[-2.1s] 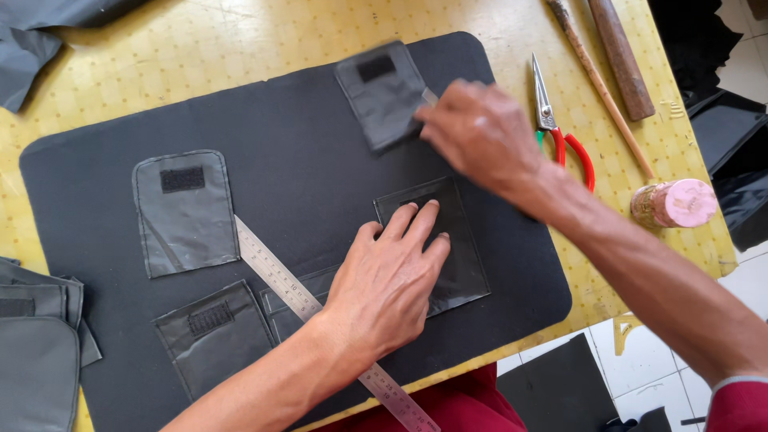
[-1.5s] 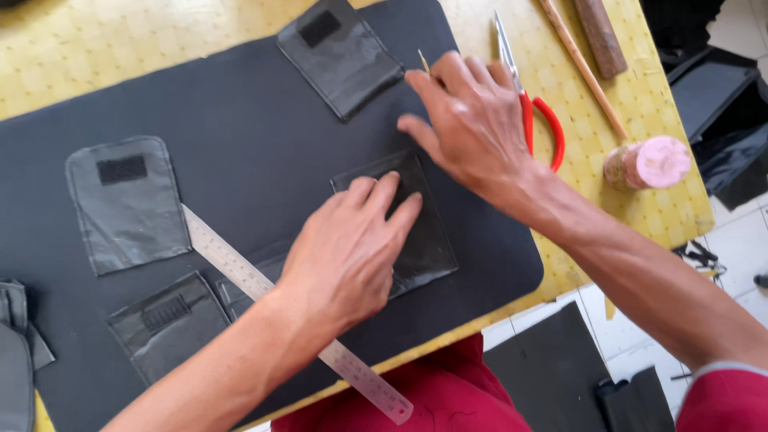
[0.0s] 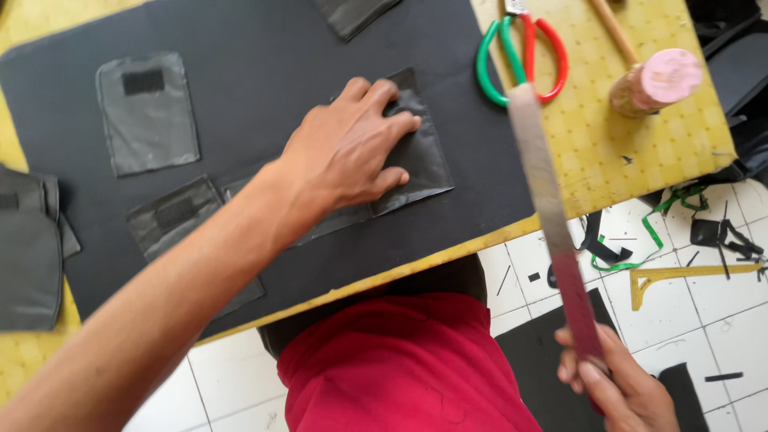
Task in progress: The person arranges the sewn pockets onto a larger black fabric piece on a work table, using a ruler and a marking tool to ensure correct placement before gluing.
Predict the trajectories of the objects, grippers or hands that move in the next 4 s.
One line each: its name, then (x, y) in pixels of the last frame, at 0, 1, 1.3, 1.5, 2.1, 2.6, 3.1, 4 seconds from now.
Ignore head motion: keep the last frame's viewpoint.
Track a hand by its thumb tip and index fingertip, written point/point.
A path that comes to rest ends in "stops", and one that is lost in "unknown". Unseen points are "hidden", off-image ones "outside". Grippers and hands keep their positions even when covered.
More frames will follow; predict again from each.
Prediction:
steel ruler: (559, 240) (432, 170) (430, 176) (432, 178) stops
left hand: (402, 178)/(413, 123) (405, 182)/(412, 116) (423, 187)/(406, 125) (431, 187)/(410, 111) (428, 202)/(412, 111) (415, 202)/(415, 106) (425, 197)/(413, 108) (432, 197)/(418, 106)
right hand: (581, 364)/(561, 331) (448, 281)/(486, 226) (456, 300)/(483, 257) (461, 298)/(486, 257) (458, 299)/(484, 257) (460, 297)/(487, 254) (454, 298)/(482, 250) (454, 299)/(481, 251)

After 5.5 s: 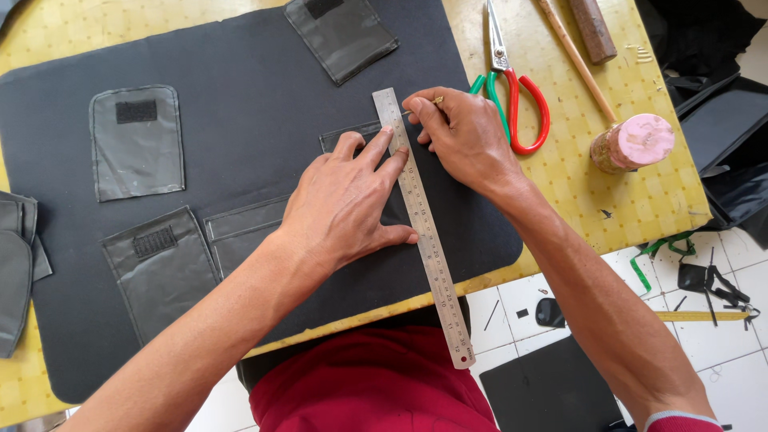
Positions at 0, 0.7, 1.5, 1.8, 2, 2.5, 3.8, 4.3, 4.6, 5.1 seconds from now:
steel ruler: (424, 228) (421, 220) (421, 221) (420, 220) (428, 216) (462, 149) (423, 220) stops
thin brass marking tool: (430, 103) (458, 198) (468, 237) (470, 274) (488, 282) (581, 223) (506, 177) stops
left hand: (417, 241)/(400, 150) (417, 241)/(400, 153) (418, 241)/(402, 154) (417, 237)/(399, 156) (401, 223)/(401, 157) (396, 228)/(374, 189) (357, 257)/(382, 228) (355, 249)/(378, 232) stops
right hand: (414, 101)/(406, 113) (444, 195)/(435, 202) (452, 233)/(442, 233) (448, 286)/(451, 261) (448, 324)/(472, 280) (539, 232)/(558, 204) (516, 211)/(496, 187) stops

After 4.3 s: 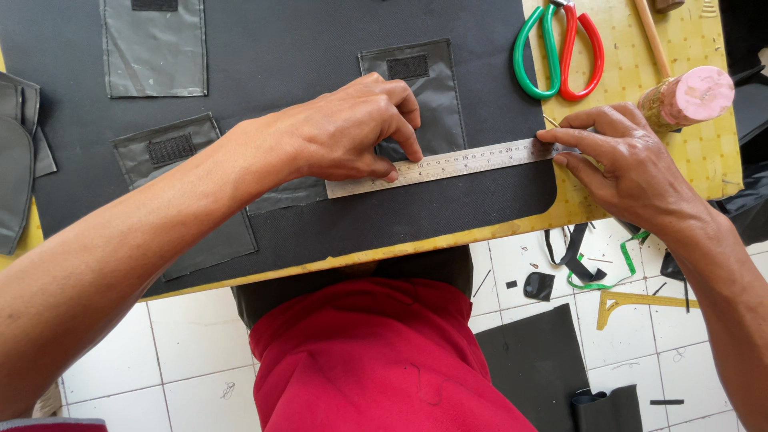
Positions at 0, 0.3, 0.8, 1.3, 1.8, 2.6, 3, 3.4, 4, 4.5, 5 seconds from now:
steel ruler: (462, 162) (462, 161) (462, 161) (467, 163) (465, 162) (461, 160) (464, 164) (466, 164) (441, 172) (624, 208) (428, 98)
thin brass marking tool: (554, 124) (554, 120) (553, 122) (507, 152) (456, 186) (419, 181) (493, 169) (513, 166) (509, 148) (685, 248) (464, 93)
left hand: (391, 179)/(416, 165) (389, 178)/(421, 164) (389, 178)/(421, 165) (392, 186)/(419, 172) (393, 186)/(423, 170) (398, 188)/(424, 176) (394, 188)/(424, 172) (394, 186)/(423, 172) (432, 142)/(426, 140) (434, 170)/(415, 148) (413, 167)/(408, 147)
right hand: (558, 155)/(541, 134) (558, 156)/(543, 130) (557, 156)/(543, 130) (569, 163)/(577, 101) (434, 192)/(425, 191) (403, 190)/(397, 185) (472, 176)/(465, 179) (491, 172)/(482, 177) (499, 184)/(493, 159) (655, 267)/(654, 242) (446, 116)/(453, 78)

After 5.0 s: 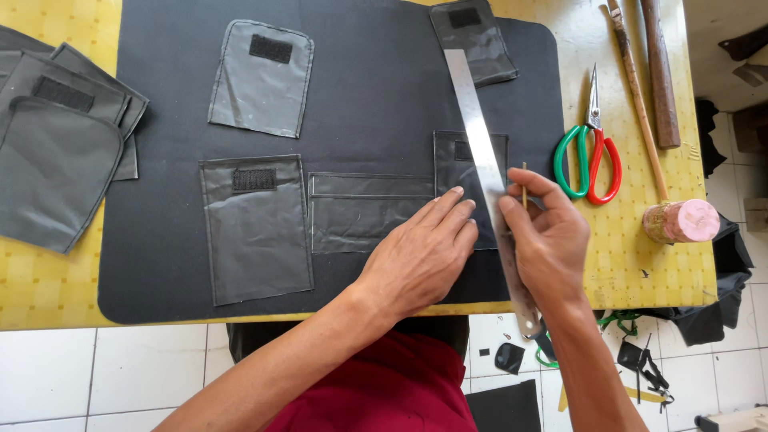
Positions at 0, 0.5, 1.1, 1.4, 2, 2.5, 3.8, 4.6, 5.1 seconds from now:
steel ruler: (491, 186) (473, 185) (464, 181) (460, 183) (450, 180) (448, 182) (440, 177) (436, 173) (434, 171)
thin brass marking tool: (524, 190) (502, 188) (497, 190) (491, 190) (473, 184) (470, 185) (469, 114) (449, 116) (449, 140)
left hand: (473, 242)/(468, 223) (452, 224)/(452, 225) (446, 219)/(451, 214) (437, 223)/(444, 214) (434, 227)/(445, 208) (433, 229)/(444, 207) (440, 219)/(442, 207) (438, 213)/(441, 208) (439, 213)/(439, 203)
right hand: (506, 205)/(516, 175) (490, 200)/(495, 174) (481, 204)/(488, 176) (473, 206)/(481, 172) (458, 201)/(461, 163) (456, 205)/(457, 166) (444, 122)/(440, 129) (430, 130)/(434, 137) (427, 154)/(433, 159)

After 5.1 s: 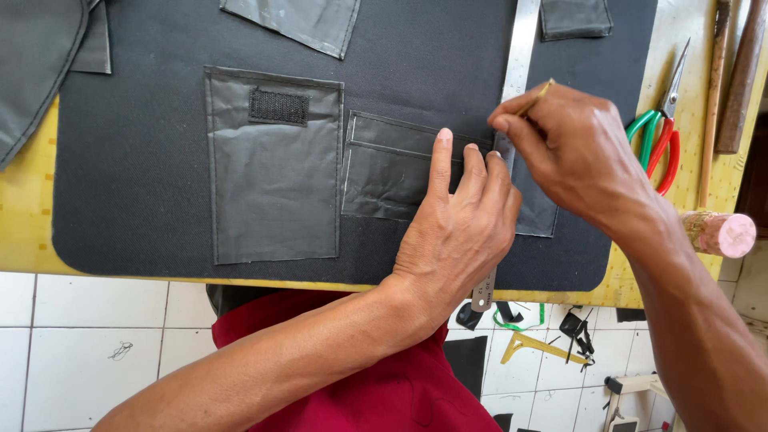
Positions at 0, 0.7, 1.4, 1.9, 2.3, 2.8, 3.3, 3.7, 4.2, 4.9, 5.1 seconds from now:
steel ruler: (505, 138) (522, 154) (526, 151) (637, 151) (727, 165) (714, 152) (724, 141) (723, 136) (710, 161) (702, 170) (702, 169)
thin brass marking tool: (532, 101) (517, 272) (517, 252) (634, 282) (698, 237) (676, 233) (655, 229) (655, 229) hidden hidden hidden
gray rectangular velcro pocket: (275, 166) (275, 166) (275, 166) (275, 166) (275, 166) (275, 166) (275, 166) (286, 173) (305, 109) (311, 107) (298, 103)
left hand: (503, 192)/(499, 178) (495, 205)/(512, 178) (498, 211)/(510, 197) (474, 192)/(500, 190) (461, 164)/(498, 170) (494, 194)/(525, 193) (298, 218)/(189, 149) (287, 218)/(230, 176) (288, 152)/(251, 91) (303, 170)/(302, 131) (299, 170)/(295, 132)
right hand: (500, 114)/(500, 121) (484, 261)/(513, 237) (493, 254)/(524, 227) (612, 270)/(644, 262) (690, 219)/(719, 212) (652, 217)/(676, 196) (647, 212)/(668, 199) stops

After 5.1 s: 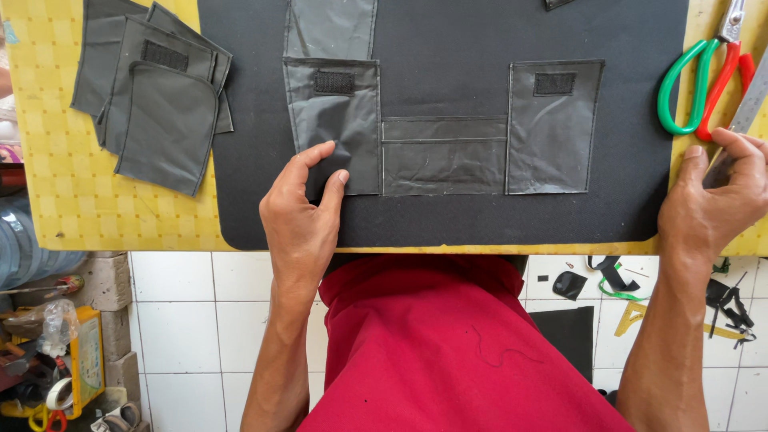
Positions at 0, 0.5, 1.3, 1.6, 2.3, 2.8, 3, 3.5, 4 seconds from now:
steel ruler: (755, 96) (759, 89) outside outside (749, 95) stops
left hand: (340, 173)/(332, 149) (341, 175)/(331, 150) (346, 178)/(344, 160) (348, 177)/(347, 160) (416, 242)/(425, 215) (424, 235)/(424, 197) (423, 233)/(417, 198) (420, 225)/(422, 198) (428, 229)/(432, 198)
right hand: (698, 151)/(713, 134) (697, 153)/(713, 133) (701, 148)/(719, 131) (702, 145)/(717, 131) (693, 155)/(699, 141) (458, 229)/(447, 198) (469, 231)/(465, 209) (462, 219)/(456, 193) (558, 188)/(554, 165)

